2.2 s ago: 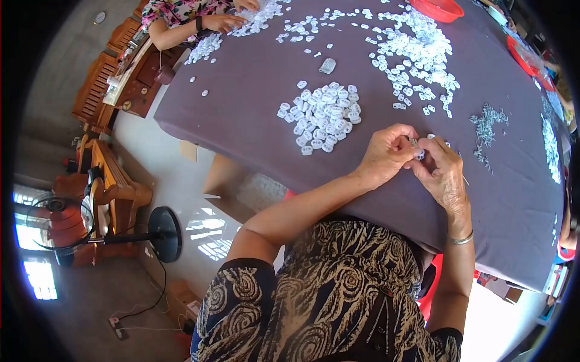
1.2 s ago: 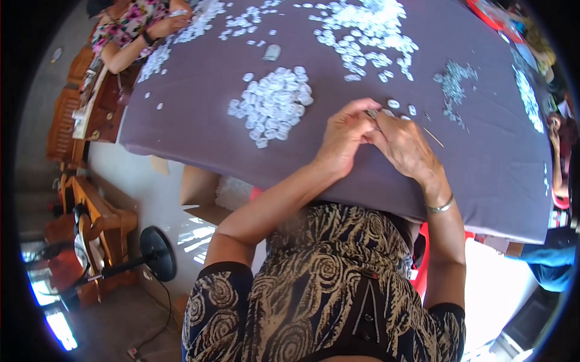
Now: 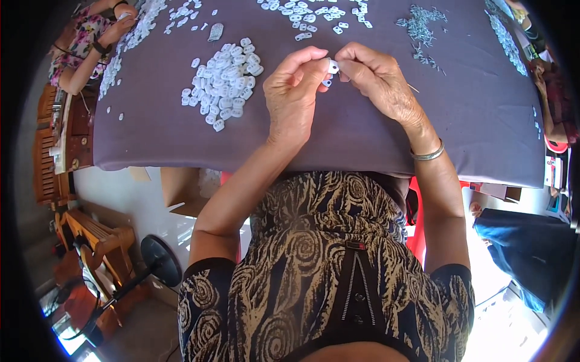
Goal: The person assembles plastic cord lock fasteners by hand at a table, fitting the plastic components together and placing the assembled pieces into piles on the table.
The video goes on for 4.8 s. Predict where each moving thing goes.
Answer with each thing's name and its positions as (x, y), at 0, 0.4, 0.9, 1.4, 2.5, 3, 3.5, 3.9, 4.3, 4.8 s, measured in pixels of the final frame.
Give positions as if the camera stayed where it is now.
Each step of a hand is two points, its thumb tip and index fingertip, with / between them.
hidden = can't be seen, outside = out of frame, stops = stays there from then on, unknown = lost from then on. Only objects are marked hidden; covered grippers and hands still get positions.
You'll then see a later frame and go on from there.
white plastic cord lock: (333, 67) (336, 66) (335, 63) (340, 77) (331, 68) (328, 74) (332, 71) (330, 75) (337, 69) (326, 69)
left hand: (325, 64)/(326, 54) (327, 64)/(330, 55) (330, 71)/(326, 52) (336, 79)/(333, 56) (334, 77)/(319, 49) (332, 85)/(329, 59) (326, 71)/(322, 51) (323, 75)/(325, 55) (316, 71)/(313, 47) (326, 87)/(322, 58)
right hand: (340, 65)/(340, 66) (345, 63)/(339, 68) (346, 61)/(343, 65) (341, 71)/(342, 75) (333, 65)/(342, 73) (331, 75)/(338, 78) (332, 69)/(337, 77) (332, 74)/(339, 80) (342, 69)/(350, 75) (328, 75)/(335, 78)

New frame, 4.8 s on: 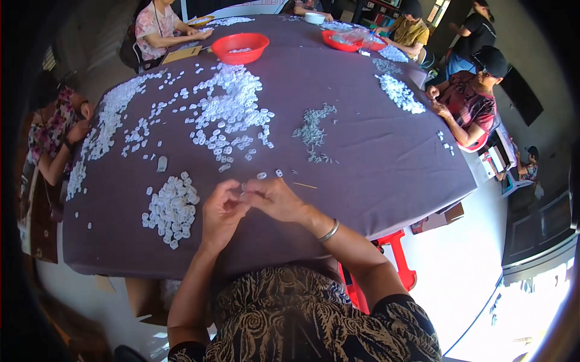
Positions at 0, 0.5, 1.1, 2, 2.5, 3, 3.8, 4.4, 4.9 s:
white plastic cord lock: (243, 192) (253, 192) (252, 31) hidden hidden hidden hidden hidden hidden
left hand: (246, 206)/(239, 183) (255, 206)/(252, 187) (251, 209)/(249, 198) (247, 203)/(246, 199) (235, 198)/(235, 194) stops
right hand: (245, 197)/(251, 197) (258, 191)/(265, 195) (255, 30)/(256, 36) (293, 173)/(292, 169) (291, 150)/(289, 144) (267, 147)/(268, 140) (248, 141)/(248, 138) (228, 135)/(217, 133) (219, 137)/(215, 135)

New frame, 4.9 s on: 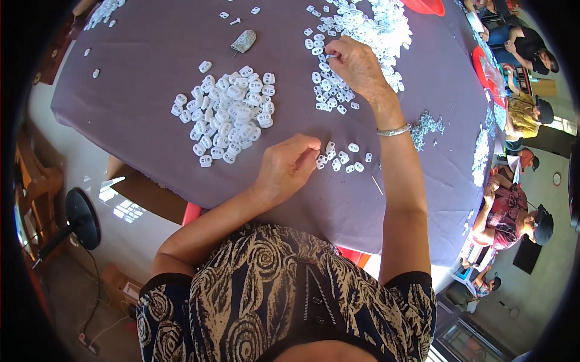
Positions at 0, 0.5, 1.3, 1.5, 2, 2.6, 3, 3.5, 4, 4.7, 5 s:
right hand: (334, 58)/(332, 52) (317, 55)/(318, 33) (318, 43)/(321, 36) (336, 45)/(340, 41) (309, 45)/(310, 39) (330, 51)/(332, 46) (340, 33)/(338, 24) (324, 36)/(326, 30) (303, 7)/outside (327, 116)/(339, 56) (309, 113)/(310, 62)

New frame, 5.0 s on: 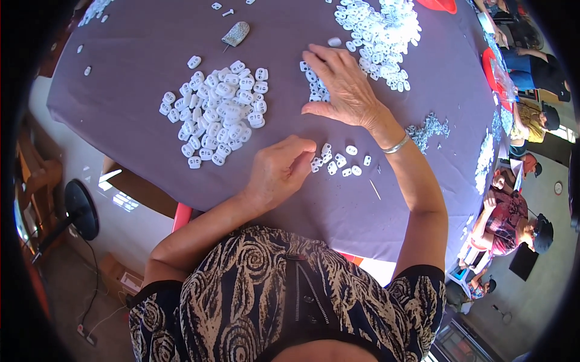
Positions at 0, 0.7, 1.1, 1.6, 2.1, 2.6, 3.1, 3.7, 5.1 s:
handful of white cord locks: (319, 83) (358, 64) (378, 56) (400, 75) (401, 81) (368, 68) (366, 31) outside outside
left hand: (308, 154)/(311, 148) (302, 157)/(305, 150) (308, 126)/(312, 113) (352, 70)/(354, 54) (351, 61)/(343, 57) (406, 47)/(385, 52) (393, 44)/(377, 39) outside/(230, 2) (180, 18)/(165, 38)
right hand: (305, 110)/(307, 55) (297, 67)/(313, 67) (377, 26)/(374, 33) (412, 67)/(415, 71) (413, 72)/(413, 76) (379, 49)/(376, 43) (362, 32)/(349, 23) outside outside

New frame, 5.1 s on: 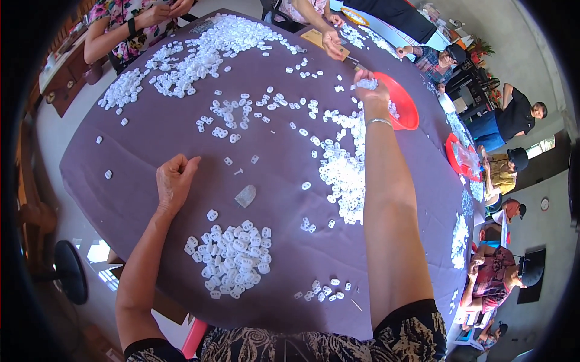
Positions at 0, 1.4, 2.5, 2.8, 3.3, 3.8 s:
heap of white cord lock shells: (346, 174) (346, 174) (346, 174) (346, 174) (346, 173) (347, 232)
left hand: (196, 158)/(184, 174) (192, 147)/(183, 161) (321, 218)/(321, 200) (322, 182)/(322, 165) (331, 142)/(323, 127) (342, 213)/(349, 199)
right hand: (379, 80)/(371, 71) (422, 117)/(412, 126) (350, 205)/(357, 194) (374, 190)/(380, 180) (374, 153)/(382, 147) (356, 218)/(356, 205)

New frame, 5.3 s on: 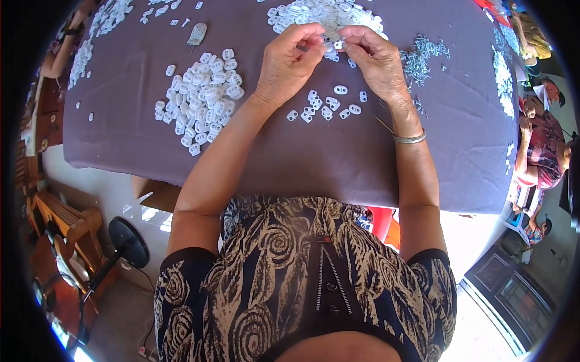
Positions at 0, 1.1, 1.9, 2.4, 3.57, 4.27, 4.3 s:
white plastic cord lock shell: (338, 44) (317, 74) (329, 72) stops
white plastic cord lock shell: (326, 43) (314, 34) (329, 52) (329, 51) (316, 36) (323, 47) (324, 46)
left hand: (321, 46)/(323, 34) (305, 38)/(308, 31) (327, 57)/(325, 49) (325, 54)/(331, 48) (310, 36)/(313, 34) (320, 48)/(324, 41) (321, 49)/(325, 42)
right hand: (347, 44)/(341, 34) (320, 76)/(322, 75) (338, 53)/(333, 53) (337, 53)/(332, 51) (339, 68)/(338, 65) (342, 79)/(344, 77) (344, 71)/(345, 70)

